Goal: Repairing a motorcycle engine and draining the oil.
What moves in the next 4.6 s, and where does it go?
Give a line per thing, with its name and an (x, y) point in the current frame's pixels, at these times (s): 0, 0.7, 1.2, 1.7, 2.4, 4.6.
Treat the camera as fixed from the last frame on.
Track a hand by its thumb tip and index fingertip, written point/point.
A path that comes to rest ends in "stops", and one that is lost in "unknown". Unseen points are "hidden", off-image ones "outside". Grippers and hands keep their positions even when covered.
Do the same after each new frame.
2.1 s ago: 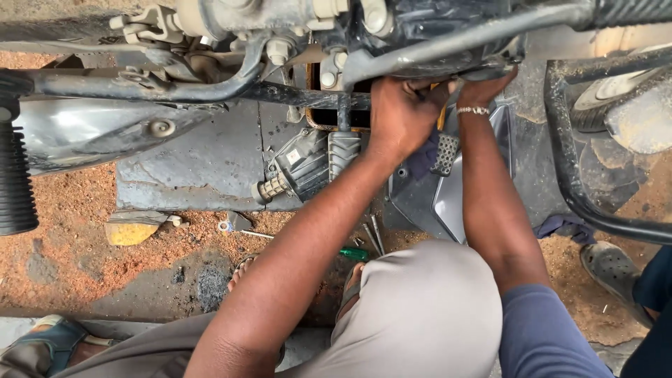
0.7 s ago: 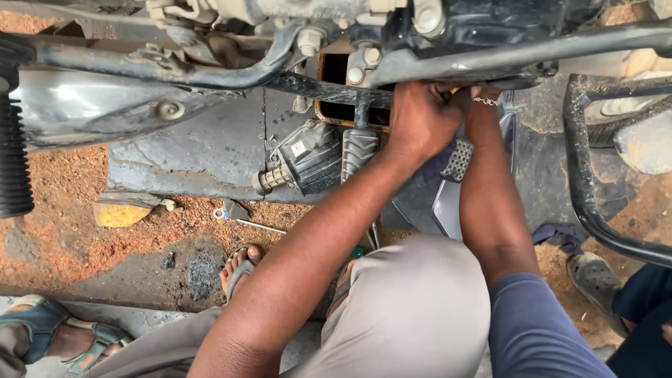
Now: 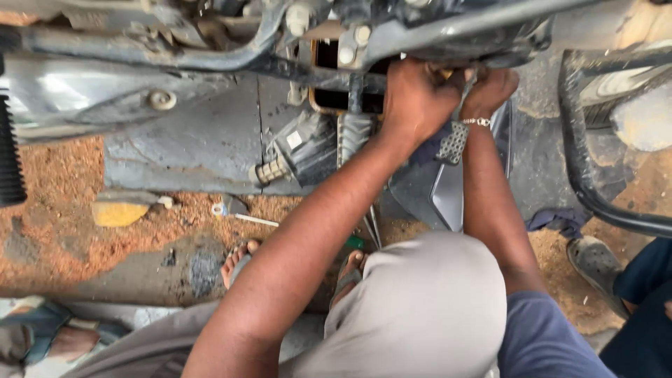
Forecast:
dark blue rag: (425, 153) hidden hidden hidden (475, 86) hidden
yellow-handled screwdriver: (469, 80) (479, 85) (490, 102) (513, 112) (513, 113) (465, 275)
orange oil drain pan: (344, 79) (344, 79) (344, 79) (344, 79) (344, 79) (392, 81)
left hand: (467, 75)/(466, 62) (495, 78)/(452, 90) (512, 80)/(462, 91) (495, 87)/(487, 80) (527, 108)/(599, 77) unknown
right hand: (501, 67)/(494, 70) (496, 67)/(481, 83) (496, 93)/(485, 107) (508, 97)/(496, 115) (492, 90)/(481, 104) (425, 125)/(427, 123)

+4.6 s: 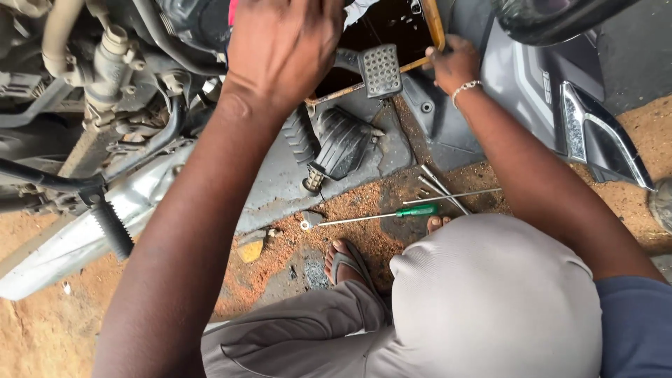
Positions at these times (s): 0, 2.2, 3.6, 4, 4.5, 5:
dark blue rag: hidden (391, 207) (380, 141) (385, 142) stops
orange oil drain pan: (383, 31) (370, 24) stops
gray motorcycle side panel: (520, 100) (520, 100) (554, 30) (559, 18) stops
right hand: (429, 48)/(434, 43) (437, 159)/(446, 142) (458, 126)/(471, 73) (461, 84)/(467, 59) (407, 49)/(410, 46) (398, 63)/(408, 50)

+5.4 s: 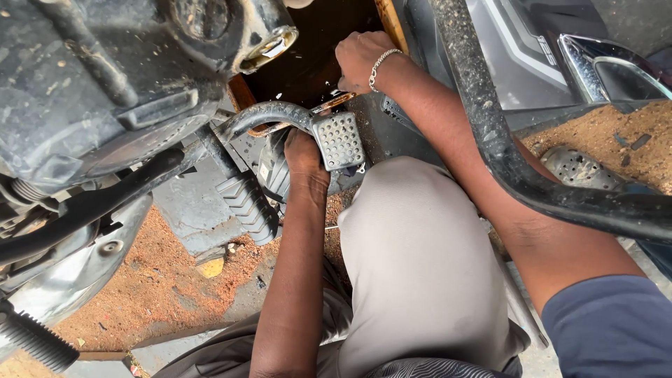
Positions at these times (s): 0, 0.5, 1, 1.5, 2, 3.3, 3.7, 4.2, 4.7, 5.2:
dark blue rag: (345, 168) (347, 168) (332, 162) (446, 152) (242, 248) (235, 205) (239, 202) (237, 199) stops
cylindrical oil filter: (267, 50) (267, 50) (267, 50) (267, 50) (267, 50) (267, 50) (225, 33) (219, 43) (224, 42) (225, 52)
left hand: (308, 122)/(315, 113) (312, 123)/(320, 114) (307, 120)/(316, 112) (447, 157)/(448, 133) (244, 230)/(241, 224) (212, 170)/(209, 195) (216, 166)/(214, 193) (215, 167)/(215, 187) stops
right hand: (347, 82)/(358, 68) (419, 61)/(431, 56) (460, 120)/(471, 115) (528, 153)/(531, 143) (262, 267)/(282, 224) (229, 72)/(246, 70) (228, 86)/(227, 94) (226, 104)/(221, 105) (240, 118)/(230, 120) (222, 96)/(218, 107)

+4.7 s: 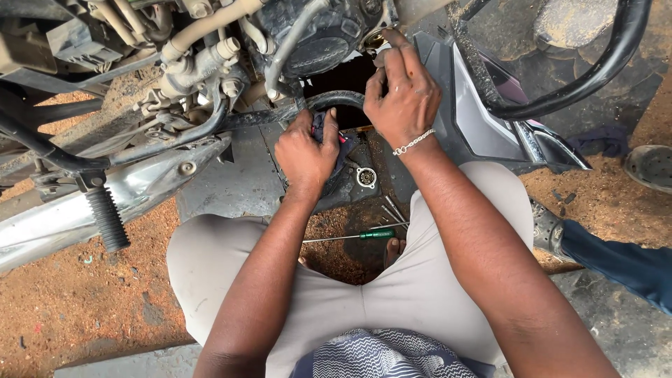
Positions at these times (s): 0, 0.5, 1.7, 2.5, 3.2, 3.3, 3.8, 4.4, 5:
cylindrical oil filter: (374, 41) (376, 44) (379, 47) (380, 51) (383, 59) (387, 60) (396, 82) (404, 88) (413, 106)
right hand: (383, 71)/(384, 67) (385, 53)/(396, 50) (385, 64)/(402, 47) (384, 67)/(397, 39) (381, 74)/(396, 46) (385, 76)/(400, 47) (405, 90)/(414, 78) (407, 77)/(415, 97) (421, 75)/(441, 77)

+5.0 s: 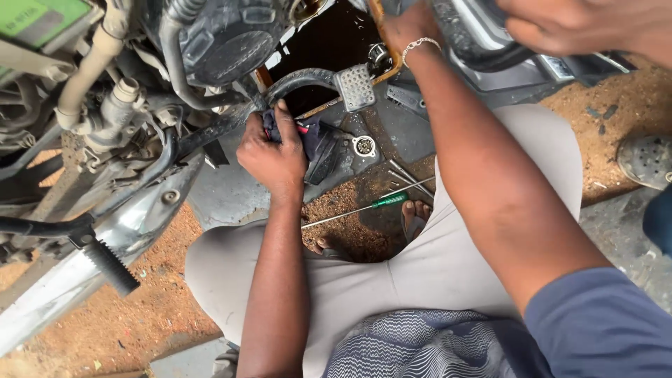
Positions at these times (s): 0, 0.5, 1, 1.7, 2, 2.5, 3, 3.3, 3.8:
dark blue rag: (299, 134) (311, 125) (269, 141) (300, 95) (288, 89) (292, 99) (376, 2) (316, 6) (301, 33)
left hand: (279, 101)/(275, 129) (282, 103)/(272, 104) (250, 139)/(261, 129) (236, 125)/(288, 120) (277, 115)/(278, 92) (230, 111)/(257, 130) (298, 117)/(314, 107) (301, 108)/(305, 117) (302, 103)/(298, 107)
right hand: (385, 20)/(411, 13) (335, 147)/(343, 112) (284, 136)/(295, 124) (306, 99)/(304, 84) (314, 96)/(305, 79) (317, 91)/(318, 78) (372, 37)/(376, 28) (344, 29)/outside (309, 68)/(323, 1)

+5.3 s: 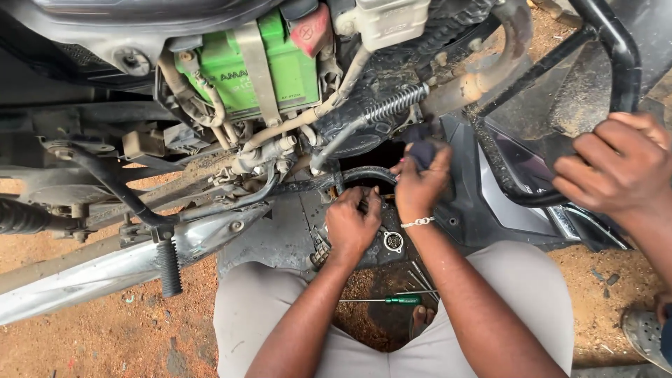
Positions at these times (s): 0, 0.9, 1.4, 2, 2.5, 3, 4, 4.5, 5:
dark blue rag: (421, 147) (404, 141) (392, 150) (398, 142) (419, 161) (427, 130) (426, 144) (397, 140) (416, 150)
right hand: (406, 150)/(420, 146) (401, 165)/(401, 157) (406, 180)/(409, 170) (389, 175)/(389, 163) (417, 163)/(424, 152) (411, 123)/(437, 126) (408, 150)/(412, 144) (383, 164)/(390, 146) (408, 168)/(411, 157)

